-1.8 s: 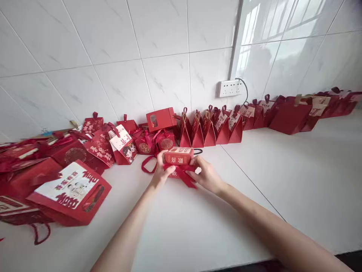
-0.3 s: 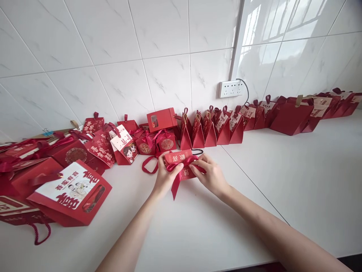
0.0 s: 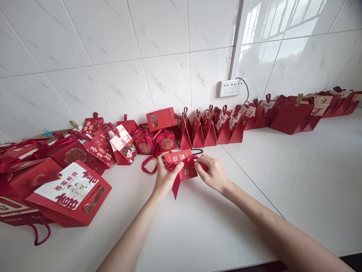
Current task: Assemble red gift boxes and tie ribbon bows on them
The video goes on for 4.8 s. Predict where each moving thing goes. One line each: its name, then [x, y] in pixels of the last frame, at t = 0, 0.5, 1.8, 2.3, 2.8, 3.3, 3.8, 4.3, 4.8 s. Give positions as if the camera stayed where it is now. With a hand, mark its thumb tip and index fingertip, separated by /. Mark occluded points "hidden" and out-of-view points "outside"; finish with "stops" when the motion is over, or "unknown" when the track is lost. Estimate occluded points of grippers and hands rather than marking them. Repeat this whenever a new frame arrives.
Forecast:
left hand: [181, 161]/[169, 154] [179, 160]/[168, 154] [181, 161]/[167, 154] [180, 161]/[167, 154] [179, 160]/[166, 153] [179, 161]/[166, 153] [179, 160]/[167, 154] [181, 162]/[170, 151] [185, 167]/[170, 148]
right hand: [197, 163]/[197, 171] [199, 172]/[196, 182] [190, 169]/[189, 172] [195, 177]/[204, 180] [198, 178]/[208, 180] [201, 177]/[207, 178] [199, 158]/[200, 164] [190, 165]/[189, 156] [196, 156]/[197, 162]

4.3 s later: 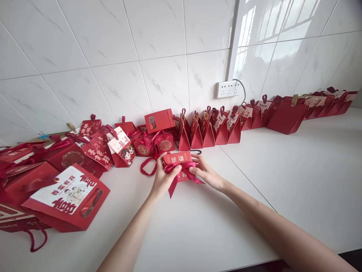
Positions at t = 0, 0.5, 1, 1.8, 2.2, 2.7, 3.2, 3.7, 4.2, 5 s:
red gift box with ribbon bow: [179, 165] [181, 164] [183, 163] [184, 162] [183, 163] [182, 163] [181, 162] [181, 162] [183, 160] [199, 153]
left hand: [179, 164]/[168, 153] [183, 169]/[169, 150] [185, 172]/[169, 151] unknown
right hand: [188, 166]/[187, 157] [194, 157]/[195, 163] [194, 156]/[195, 157] [195, 156]/[193, 156] [189, 185]/[192, 148] [184, 183]/[194, 150] [182, 182]/[195, 149] [181, 183]/[195, 149] [184, 179]/[195, 149] [205, 149]/[189, 165]

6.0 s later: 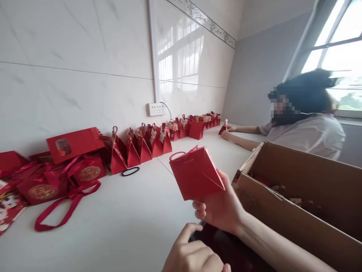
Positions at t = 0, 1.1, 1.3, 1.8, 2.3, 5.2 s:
red gift box with ribbon bow: [196, 174] [308, 211] [306, 213] [280, 206] [258, 193] hidden
left hand: [210, 252]/outside [281, 188]/[284, 197] [284, 188]/[284, 197] [285, 187]/[285, 198] [287, 188]/[285, 199] outside
right hand: [215, 167]/[197, 183] [316, 225]/[324, 208] [313, 228]/[322, 210] [285, 216]/[295, 205] [261, 205]/[266, 190] [211, 240]/[205, 240]

